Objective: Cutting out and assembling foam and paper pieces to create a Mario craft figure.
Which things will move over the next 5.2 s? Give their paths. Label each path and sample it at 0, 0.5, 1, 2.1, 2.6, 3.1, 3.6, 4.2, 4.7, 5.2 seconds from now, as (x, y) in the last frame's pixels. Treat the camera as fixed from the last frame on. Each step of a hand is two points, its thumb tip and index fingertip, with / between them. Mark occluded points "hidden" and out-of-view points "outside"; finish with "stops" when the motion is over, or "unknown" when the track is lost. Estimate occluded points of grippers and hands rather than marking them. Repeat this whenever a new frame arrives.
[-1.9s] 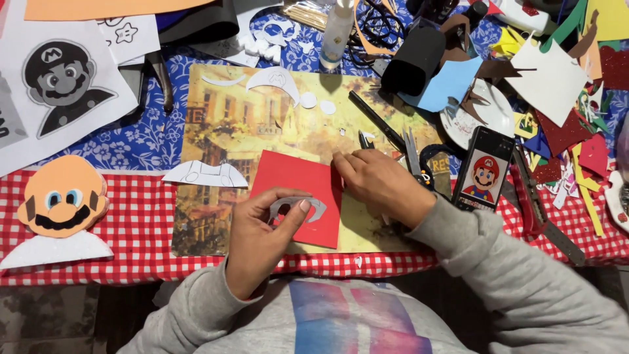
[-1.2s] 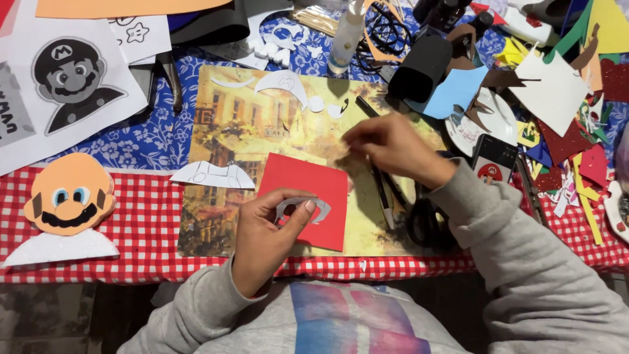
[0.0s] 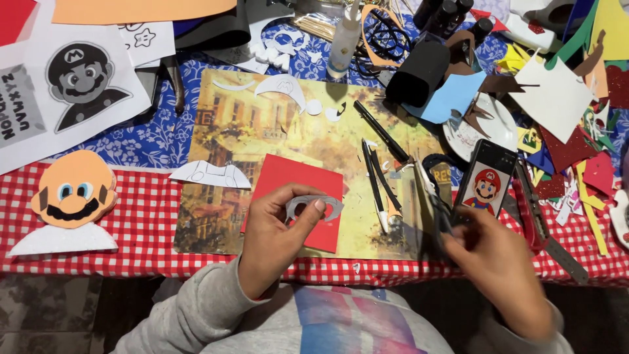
black-handled scissors: (435, 206) (401, 239) (416, 200) (376, 256) (380, 245) (380, 252) stops
gray paper face template: (314, 206) (330, 215) (339, 221) (346, 214) (356, 225) (341, 226) (340, 228) (340, 230) (341, 227) (341, 225)
left hand: (321, 204)/(324, 199) (338, 215)/(338, 212) (352, 222)/(351, 219) (338, 216)/(340, 215) (351, 225)/(352, 225) (345, 221)/(346, 216) (350, 226)/(350, 219) (350, 226)/(351, 220) (349, 226)/(348, 214) (348, 225)/(345, 218)
right hand: (444, 238)/(459, 212) (391, 277)/(386, 241) (366, 229)/(377, 201) (382, 304)/(352, 266) (378, 289)/(348, 255) (381, 298)/(352, 269) stops

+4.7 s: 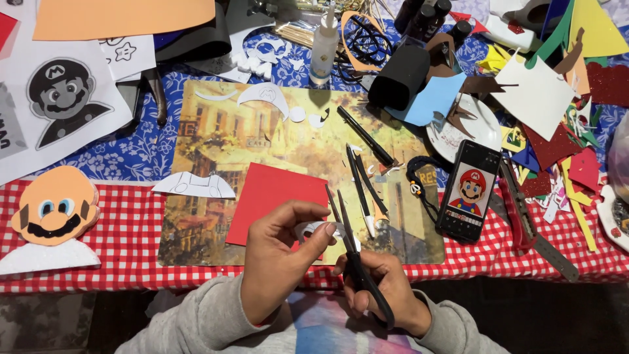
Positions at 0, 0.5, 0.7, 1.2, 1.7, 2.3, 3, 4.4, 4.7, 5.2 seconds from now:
black-handled scissors: (354, 255) (354, 254) (354, 255) (353, 256) (350, 257) (382, 202) (388, 187) (347, 239) stops
gray paper face template: (323, 231) (323, 229) (323, 230) (318, 227) (314, 223) (313, 209) (329, 204) stops
left hand: (331, 230)/(330, 218) (329, 229)/(327, 222) (329, 229)/(327, 222) (326, 229)/(319, 212) (317, 218)/(314, 207) (319, 205)/(316, 184) (331, 229)/(323, 223) (326, 222)/(324, 222) stops
right hand: (362, 304)/(339, 274) (365, 302)/(340, 273) (364, 303)/(341, 274) (361, 303)/(341, 276) (357, 304)/(340, 276) (354, 236)/(356, 214) (351, 222)/(360, 197) (353, 288)/(325, 250) stops

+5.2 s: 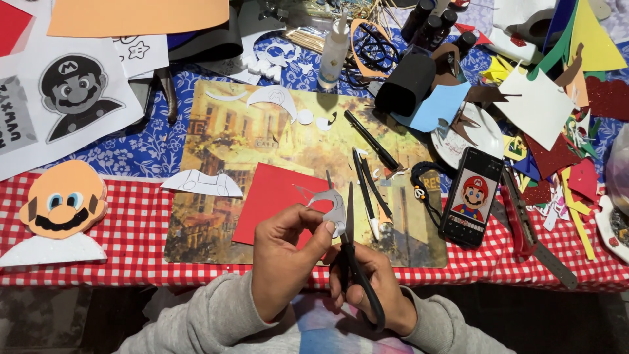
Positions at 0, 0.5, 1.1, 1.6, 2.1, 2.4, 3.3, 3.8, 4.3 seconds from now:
gray paper face template: (331, 208) (332, 208) (330, 203) (335, 200) (337, 196) (347, 198) (353, 205) (363, 208) (371, 231)
right hand: (356, 293)/(327, 258) (354, 293)/(327, 259) (350, 292)/(328, 265) (352, 290)/(330, 264) (352, 294)/(332, 267) (350, 295)/(331, 270) (336, 289)/(331, 271) (347, 293)/(330, 272) (367, 294)/(341, 272)

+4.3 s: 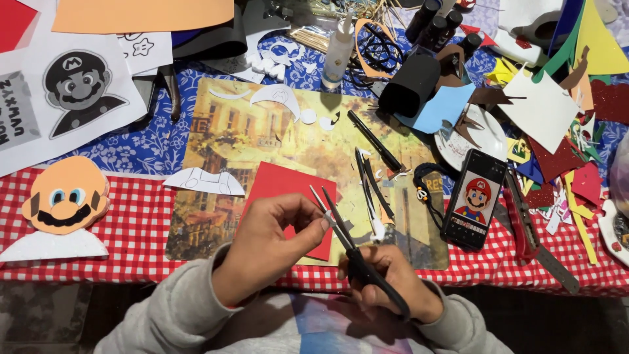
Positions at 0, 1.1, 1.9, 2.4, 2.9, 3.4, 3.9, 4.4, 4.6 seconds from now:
gray paper face template: (371, 231) (368, 234) (362, 235) (363, 234) (361, 236) (360, 234) (361, 234) (362, 230) (359, 224)
right hand: (368, 294)/(342, 272) (359, 292)/(343, 270) (355, 288)/(341, 264) (353, 288)/(340, 264) (354, 290)/(337, 265) (352, 287)/(334, 265) stops

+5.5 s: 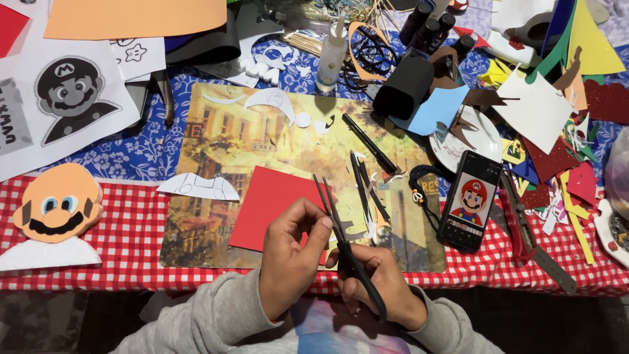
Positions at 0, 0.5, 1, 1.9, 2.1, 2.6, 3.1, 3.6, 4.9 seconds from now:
black-handled scissors: (344, 245) (343, 245) (341, 243) (342, 246) (342, 244) (339, 244) (395, 213) (393, 213) (406, 213)
gray paper face template: (350, 224) (347, 225) (347, 229) (343, 231) (347, 233) (344, 232) (333, 216) stops
left hand: (330, 221)/(326, 229) (332, 223)/(328, 230) (332, 226)/(328, 232) (333, 227)/(328, 233) (334, 228)/(329, 234) (332, 225)/(326, 231) (291, 157)/(284, 154) (282, 145)/(280, 146) (286, 138)/(294, 132)
right hand: (349, 286)/(330, 265) (348, 287)/(325, 267) (345, 286)/(323, 267) (352, 290)/(319, 271) (348, 288)/(318, 270) (339, 285)/(317, 268) (388, 241)/(368, 226) (388, 245)/(368, 228) (376, 236)/(377, 219)

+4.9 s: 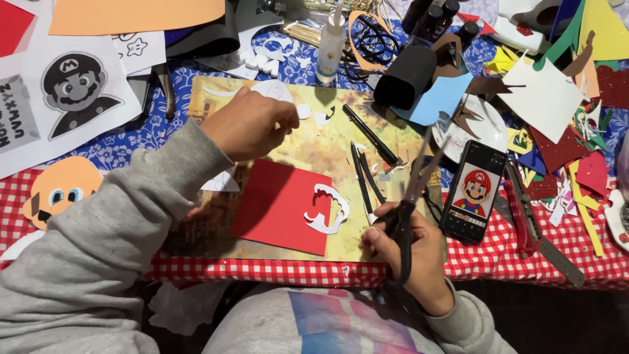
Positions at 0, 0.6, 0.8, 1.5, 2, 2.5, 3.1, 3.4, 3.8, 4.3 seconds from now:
black-handled scissors: (405, 207) (423, 207) (418, 208) (399, 189) (408, 184) (386, 176) (360, 242) (357, 241) stops
gray paper face template: (331, 208) (331, 208) (334, 210) (351, 206) (338, 194) (343, 205) (328, 207) (335, 212) (338, 218) (339, 217)
left hand: (283, 131)/(292, 125) (331, 191)/(329, 182) (320, 195)/(327, 186) (318, 196)/(314, 181) (304, 191)/(293, 183) (340, 226)/(336, 199) (324, 218)/(321, 213) (331, 224)/(334, 217) (335, 227)/(338, 222) (338, 229)/(340, 221)
right hand: (374, 230)/(375, 214) (385, 230)/(392, 212) (382, 231)/(386, 215) (352, 220)/(365, 189) (357, 211)/(371, 185) (351, 210)/(361, 175) (360, 281)/(343, 251) (361, 288)/(338, 254) (360, 285)/(336, 255) (358, 281)/(332, 250)

